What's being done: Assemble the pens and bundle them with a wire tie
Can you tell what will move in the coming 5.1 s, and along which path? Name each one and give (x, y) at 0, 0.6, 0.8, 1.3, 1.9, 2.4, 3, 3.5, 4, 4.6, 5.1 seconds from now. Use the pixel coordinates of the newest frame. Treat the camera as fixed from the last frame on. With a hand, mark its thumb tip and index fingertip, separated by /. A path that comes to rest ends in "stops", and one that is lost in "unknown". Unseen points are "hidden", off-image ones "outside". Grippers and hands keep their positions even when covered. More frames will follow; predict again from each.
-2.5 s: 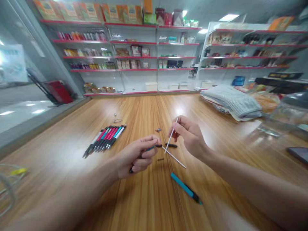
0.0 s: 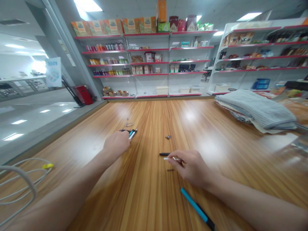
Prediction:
blue pen with black grip: hidden (148, 143) (154, 154) (156, 157) (147, 142) (132, 135) (119, 130) hidden hidden (146, 161) (152, 167)
white pen with black grip: (131, 136) (159, 143) (166, 157) (167, 159) (156, 143) (103, 136) hidden hidden hidden (107, 144) (107, 144)
blue pen barrel with black clicker: (126, 141) (126, 141) (126, 141) (126, 141) (126, 141) (126, 141) (126, 141) (128, 137) (136, 137) (158, 166) (167, 175)
left hand: (130, 139)/(127, 140) (160, 143)/(159, 150) (167, 154)/(171, 158) (170, 156)/(172, 159) (159, 143)/(156, 146) (107, 135)/(100, 138) (124, 134)/(119, 135) (132, 139)/(127, 137) (136, 139)/(132, 141) (150, 157)/(155, 157) (157, 165)/(163, 166)
right hand: (171, 161)/(170, 161) (173, 151)/(172, 140) (177, 144)/(177, 134) (176, 143)/(174, 136) (177, 146)/(177, 133) (176, 147)/(173, 142) (175, 147)/(172, 144) (175, 149)/(171, 147) (174, 150)/(171, 147) (167, 169)/(165, 156) (169, 172)/(162, 165)

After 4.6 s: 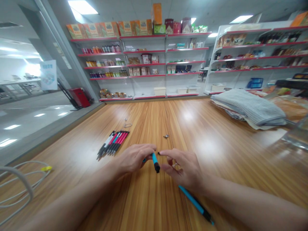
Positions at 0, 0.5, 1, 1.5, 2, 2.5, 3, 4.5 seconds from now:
blue pen with black grip: (145, 160) (151, 165) (150, 165) (140, 147) (144, 150) (146, 154) (151, 166) hidden
blue pen barrel with black clicker: (155, 160) (163, 167) (165, 165) (176, 137) (181, 140) (182, 138) (179, 141) (162, 155)
black pen grip section: hidden hidden hidden (162, 143) (179, 153) (182, 148) (177, 154) hidden
left hand: (149, 156)/(154, 156) (156, 163)/(161, 164) (156, 162)/(160, 161) (155, 148)/(156, 145) (152, 142)/(154, 146) (149, 140)/(148, 143) (157, 150)/(154, 152) (162, 160)/(162, 161)
right hand: (165, 166)/(162, 154) (167, 169)/(160, 162) (166, 167)/(162, 159) (180, 137)/(180, 142) (182, 132)/(185, 142) (182, 131)/(183, 141) (178, 135)/(181, 142) (171, 154)/(178, 162)

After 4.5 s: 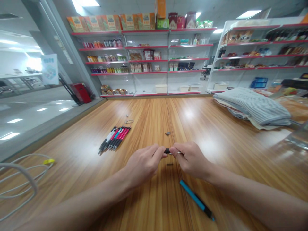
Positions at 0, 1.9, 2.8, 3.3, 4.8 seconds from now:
blue pen barrel with black clicker: (166, 151) (162, 148) (162, 140) (157, 139) (125, 115)
black pen grip section: hidden hidden (175, 145) (175, 149) (181, 140)
right hand: (172, 151)/(180, 159) (171, 150)/(170, 149) (174, 148)/(170, 146) (171, 152)/(169, 149) (182, 141)/(178, 141)

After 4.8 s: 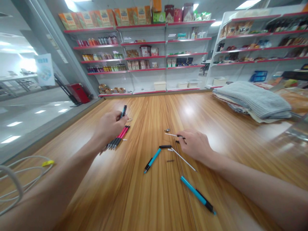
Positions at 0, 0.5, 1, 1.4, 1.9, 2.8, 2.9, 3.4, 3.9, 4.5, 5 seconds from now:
white ink refill: hidden hidden hidden (181, 153) (182, 150) (184, 155) (184, 156) (184, 145) (183, 144) (181, 143) (179, 141)
blue pen barrel with black clicker: (123, 114) (125, 132) (147, 136) (156, 142) (153, 136) (160, 151) (160, 150) (152, 148) (151, 147) (152, 147) (156, 148)
black pen grip section: (181, 136) (182, 137) (182, 141) hidden hidden hidden hidden (177, 142) stops
left hand: (129, 118)/(128, 121) (126, 139)/(125, 137) (153, 144)/(150, 147) (167, 148)/(163, 153) (153, 134)/(158, 138) (169, 152)/(171, 153) (169, 151)/(169, 156) (165, 147)/(163, 156) (162, 150)/(160, 149) (163, 149)/(161, 145) (157, 138)/(161, 146)
right hand: (182, 137)/(179, 138) (180, 137)/(177, 136) (177, 138)/(174, 136) (170, 152)/(167, 147) (174, 148)/(172, 147) (174, 152)/(169, 150) (174, 153)/(169, 149) (190, 143)/(174, 142) (194, 138)/(181, 149) (182, 137)/(170, 152) (183, 130)/(170, 144)

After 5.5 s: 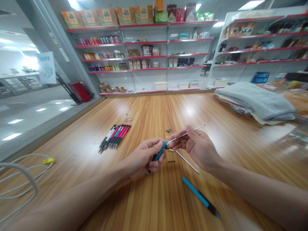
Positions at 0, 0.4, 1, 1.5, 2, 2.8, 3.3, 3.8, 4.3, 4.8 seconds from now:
white ink refill: (186, 134) (184, 137) (154, 130) (160, 141) (162, 145) (159, 138) (158, 137) (159, 136) (161, 141) (161, 144)
blue pen barrel with black clicker: (160, 152) (161, 156) (153, 147) hidden hidden hidden hidden hidden hidden hidden
small metal spring: (172, 162) (172, 162) (171, 148) (170, 138) (170, 144) (163, 137) hidden hidden hidden hidden
left hand: (163, 142)/(166, 149) (167, 146)/(168, 154) (153, 136)/(161, 138) (156, 144)/(157, 147) (158, 147)/(157, 150) (157, 140)/(156, 144) (156, 138)/(155, 142) (155, 138)/(155, 143) (158, 143)/(156, 145) (158, 146)/(156, 148)
right hand: (194, 124)/(176, 138) (183, 130)/(170, 144) (172, 159)/(171, 157) (176, 143)/(173, 143) (176, 144)/(173, 145) (173, 130)/(172, 130) (170, 134)/(170, 135) (168, 139)/(168, 140) (174, 142)/(172, 143) (172, 143)/(169, 145)

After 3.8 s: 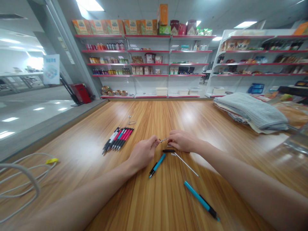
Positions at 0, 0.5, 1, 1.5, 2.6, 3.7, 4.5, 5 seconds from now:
white ink refill: (162, 141) (163, 146) (163, 148) (161, 144) (160, 142) (162, 147) hidden hidden
black pen grip section: (181, 148) (179, 148) (180, 147) (180, 146) (182, 147) (176, 145) (162, 149) (164, 146)
left hand: (158, 142)/(158, 147) (160, 147)/(158, 149) (160, 150)/(158, 152) (157, 145)/(156, 148) (156, 144)/(155, 147) (159, 148)/(158, 150) (163, 153)/(164, 148) (161, 150)/(162, 149)
right hand: (170, 143)/(169, 145) (175, 146)/(174, 147) (174, 148)/(171, 149) (174, 146)/(169, 145) (184, 152)/(185, 150) (177, 146)/(170, 146) (171, 147)/(167, 144) (175, 153)/(177, 154)

